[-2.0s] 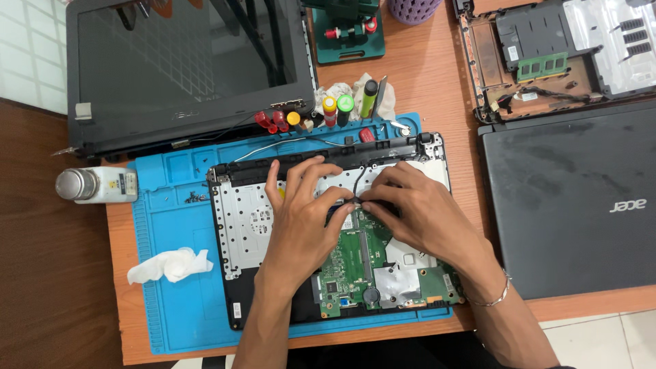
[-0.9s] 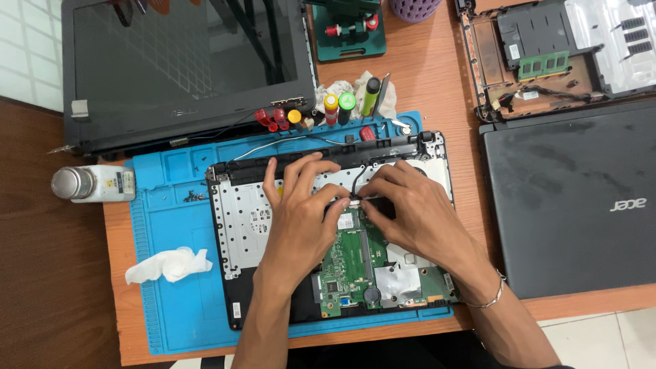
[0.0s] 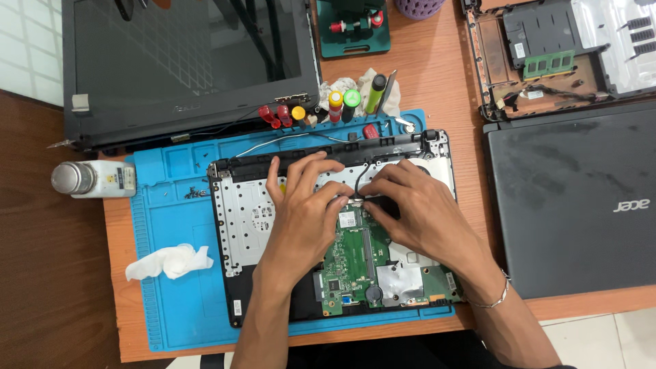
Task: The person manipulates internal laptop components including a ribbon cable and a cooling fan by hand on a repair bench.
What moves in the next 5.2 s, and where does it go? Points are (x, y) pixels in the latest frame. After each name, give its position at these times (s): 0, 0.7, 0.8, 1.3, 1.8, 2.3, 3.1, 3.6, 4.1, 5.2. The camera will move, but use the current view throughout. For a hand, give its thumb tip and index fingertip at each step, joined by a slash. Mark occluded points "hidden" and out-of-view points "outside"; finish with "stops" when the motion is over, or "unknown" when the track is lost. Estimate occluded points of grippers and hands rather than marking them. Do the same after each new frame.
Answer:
thin black fan cable with white connector: (359, 178) (359, 179) (359, 179) (358, 180) (359, 180) (362, 179) (380, 179) (374, 175) (381, 178) (361, 167)
left hand: (345, 202)/(349, 197) (348, 206)/(348, 195) (348, 206)/(349, 196) (351, 206)/(348, 196) (352, 207)/(351, 195) (359, 208)/(361, 194) (384, 213)/(390, 197) (378, 210)/(385, 189) (374, 209)/(389, 199) (360, 182)/(357, 168)
right hand: (368, 209)/(366, 192) (415, 199)/(407, 179) (418, 201)/(412, 180) (423, 199)/(417, 179) (422, 201)/(417, 179) (420, 201)/(416, 183) (420, 202)/(418, 186) (434, 194)/(431, 171) (433, 196)/(431, 171) (430, 190)/(432, 159)

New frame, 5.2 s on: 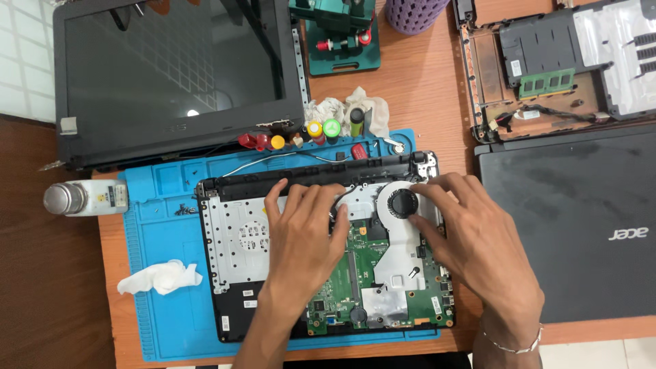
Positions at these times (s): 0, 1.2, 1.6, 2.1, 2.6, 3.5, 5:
thin black fan cable with white connector: (344, 194) (365, 185) (366, 185) (362, 186) (370, 186) (372, 185) (380, 182)
left hand: (344, 210)/(341, 195) (359, 186)/(357, 184) (360, 188)/(359, 184) (355, 186)/(352, 181) (361, 189)/(360, 185) (349, 203)/(360, 185) (362, 179)/(369, 169)
right hand: (415, 220)/(417, 189) (415, 225)/(414, 189) (415, 226)/(415, 189) (416, 226)/(416, 189) (422, 217)/(421, 193) (419, 217)/(420, 175) (428, 208)/(406, 179)

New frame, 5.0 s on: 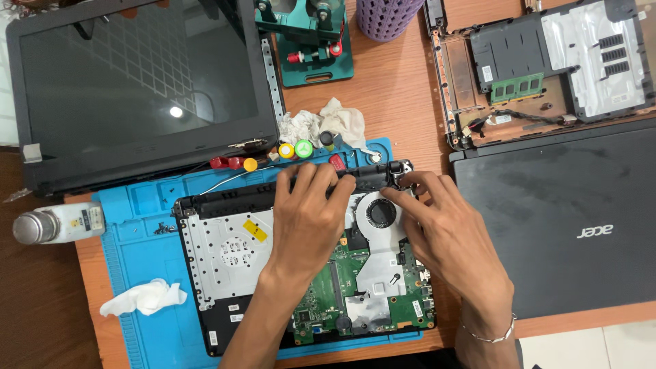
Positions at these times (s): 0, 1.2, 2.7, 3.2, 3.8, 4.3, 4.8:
thin black fan cable with white connector: (359, 194) (358, 209) (358, 220) (357, 225) (356, 233) stops
left hand: (341, 191)/(348, 181) (335, 222)/(349, 206) (355, 272)/(357, 257) (344, 276)/(358, 259) (345, 272)/(344, 257) (336, 275)/(349, 262) (350, 281)/(357, 267)
right hand: (407, 217)/(385, 190) (404, 234)/(364, 199) (399, 253)/(356, 230) (397, 259)/(360, 244) (395, 265)/(364, 255) (401, 276)/(360, 248) (399, 274)/(361, 242)

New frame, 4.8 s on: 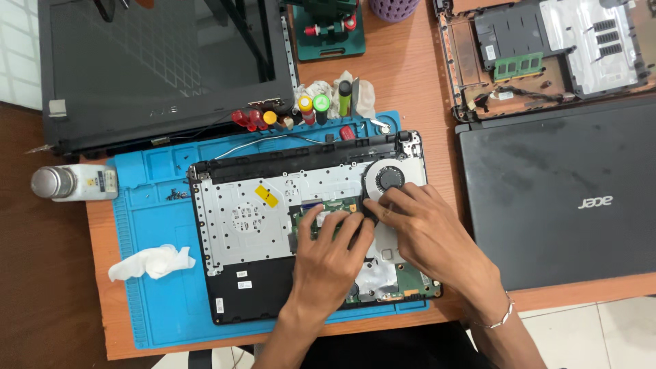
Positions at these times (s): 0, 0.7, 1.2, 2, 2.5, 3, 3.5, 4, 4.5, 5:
left hand: (359, 237)/(366, 221) (352, 229)/(358, 216) (355, 236)/(363, 212) (350, 234)/(355, 212) (357, 225)/(358, 210) (363, 230)/(364, 216) (363, 232)/(361, 215) (365, 229)/(358, 214) (370, 226)/(366, 213) (354, 230)/(360, 214)
right hand: (406, 231)/(370, 200) (407, 221)/(370, 195) (408, 231)/(365, 197) (411, 217)/(367, 193) (397, 229)/(370, 196) (413, 239)/(373, 204) (410, 239)/(371, 197) (409, 232)/(369, 197) (405, 219)/(369, 196) (401, 219)/(370, 196)

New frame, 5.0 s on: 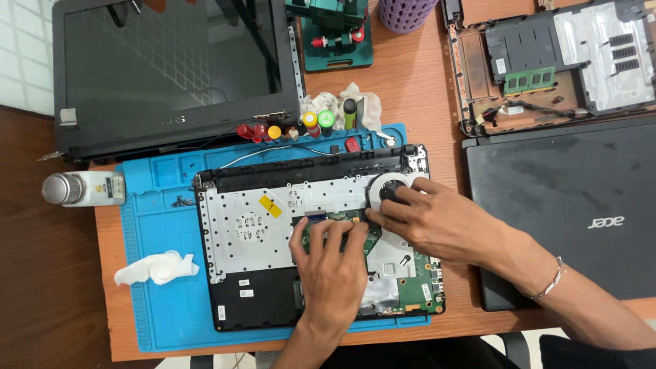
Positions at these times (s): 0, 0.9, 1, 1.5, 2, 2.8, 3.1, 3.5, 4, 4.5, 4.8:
left hand: (355, 242)/(362, 226) (363, 247)/(361, 238) (364, 246)/(362, 238) (366, 245)/(363, 235) (362, 243)/(364, 228) (366, 243)/(363, 230) (366, 242)/(363, 230) (359, 246)/(366, 231) (374, 251)/(368, 233) (366, 248)/(363, 230) (364, 243)/(359, 225)
right hand: (403, 232)/(372, 208) (383, 248)/(385, 235) (383, 246)/(386, 234) (380, 242)/(382, 229) (383, 243)/(380, 231) (384, 242)/(383, 231) (387, 249)/(382, 236) (387, 256)/(380, 235) (388, 257)/(381, 234) (391, 254)/(382, 231) (396, 255)/(384, 231)

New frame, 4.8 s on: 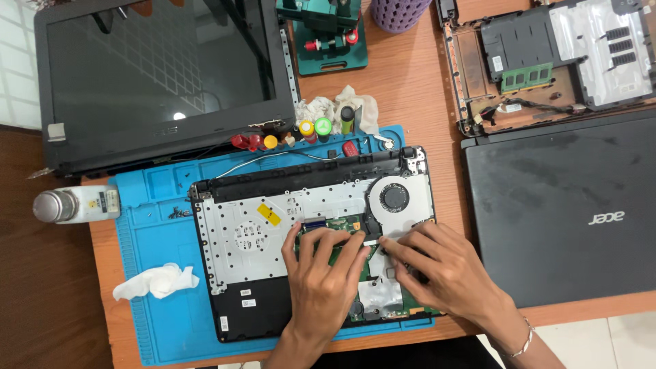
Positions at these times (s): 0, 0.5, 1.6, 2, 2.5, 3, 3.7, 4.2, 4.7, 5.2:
left hand: (365, 252)/(359, 235) (365, 247)/(363, 234) (365, 251)/(361, 238) (365, 249)/(361, 236) (367, 249)/(363, 236) (367, 249)/(362, 239) (374, 266)/(374, 245) (367, 252)/(370, 235) (367, 247)/(364, 236) (364, 248)/(362, 241)

